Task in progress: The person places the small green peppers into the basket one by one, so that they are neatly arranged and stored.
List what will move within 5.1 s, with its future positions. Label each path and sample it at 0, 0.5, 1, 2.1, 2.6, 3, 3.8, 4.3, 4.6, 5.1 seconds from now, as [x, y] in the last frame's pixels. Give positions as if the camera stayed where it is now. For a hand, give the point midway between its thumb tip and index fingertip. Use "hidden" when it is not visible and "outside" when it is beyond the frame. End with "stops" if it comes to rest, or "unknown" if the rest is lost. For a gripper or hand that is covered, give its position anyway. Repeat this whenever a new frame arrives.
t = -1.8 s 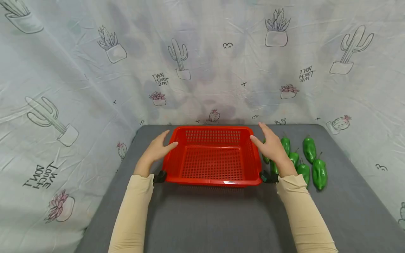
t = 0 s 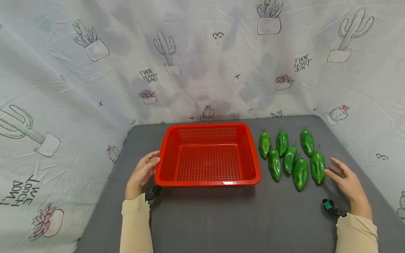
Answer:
small green pepper: [318, 168] [318, 168] [319, 170] [319, 170] [321, 172] [322, 173] [325, 163] [310, 154] [297, 149] [267, 142]
right hand: [329, 164] [319, 160] [314, 160] [313, 162] [316, 164] [317, 164] [320, 154] [305, 145] [292, 140] [261, 135]

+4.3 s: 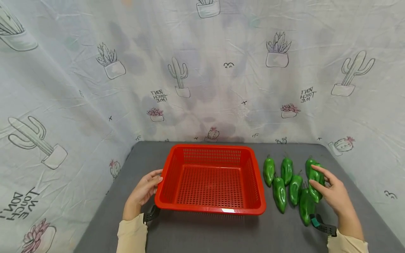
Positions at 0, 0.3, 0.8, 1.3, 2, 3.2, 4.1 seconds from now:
small green pepper: [316, 183] [303, 176] [272, 167] [250, 160] [228, 157] [200, 162] [188, 170]
right hand: [311, 173] [297, 167] [266, 160] [243, 154] [220, 150] [190, 156] [179, 165]

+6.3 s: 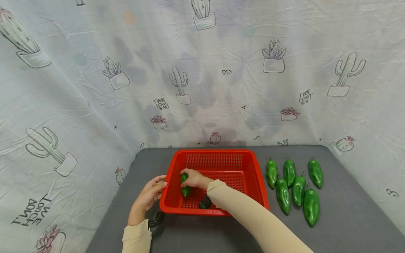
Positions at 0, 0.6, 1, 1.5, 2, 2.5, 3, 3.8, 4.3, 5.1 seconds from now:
right hand: [177, 182] [178, 183] [178, 182] [183, 175] [194, 168] [205, 159] [225, 150] [279, 158] [307, 174] [313, 195]

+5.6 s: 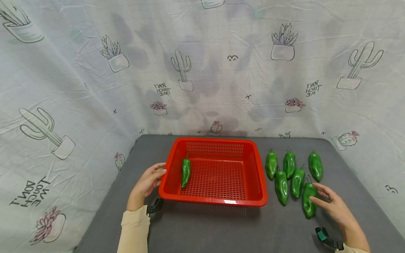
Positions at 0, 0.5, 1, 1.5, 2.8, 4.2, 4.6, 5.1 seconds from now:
small green pepper: [309, 200] [309, 200] [309, 199] [309, 200] [312, 201] [302, 176] [295, 172] [286, 168]
right hand: [312, 190] [309, 191] [305, 191] [303, 191] [308, 191] [298, 168] [291, 164] [282, 161]

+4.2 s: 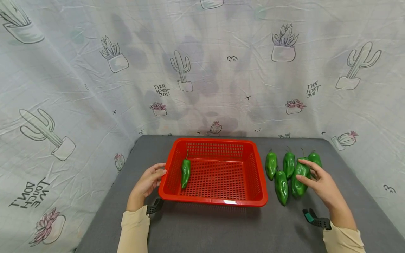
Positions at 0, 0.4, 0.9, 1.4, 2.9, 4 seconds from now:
small green pepper: [302, 176] [295, 172] [286, 168] [276, 163] [234, 155] [210, 158]
right hand: [298, 168] [291, 164] [282, 161] [272, 158] [227, 148] [201, 152]

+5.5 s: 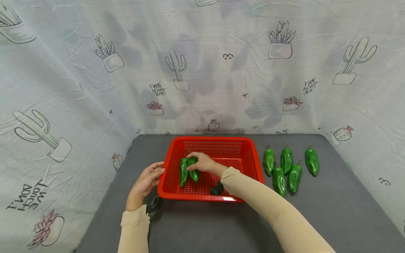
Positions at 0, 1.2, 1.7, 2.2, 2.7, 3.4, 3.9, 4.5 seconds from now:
right hand: [184, 164] [185, 169] [185, 171] [185, 171] [185, 170] [187, 164] [191, 157] [199, 147]

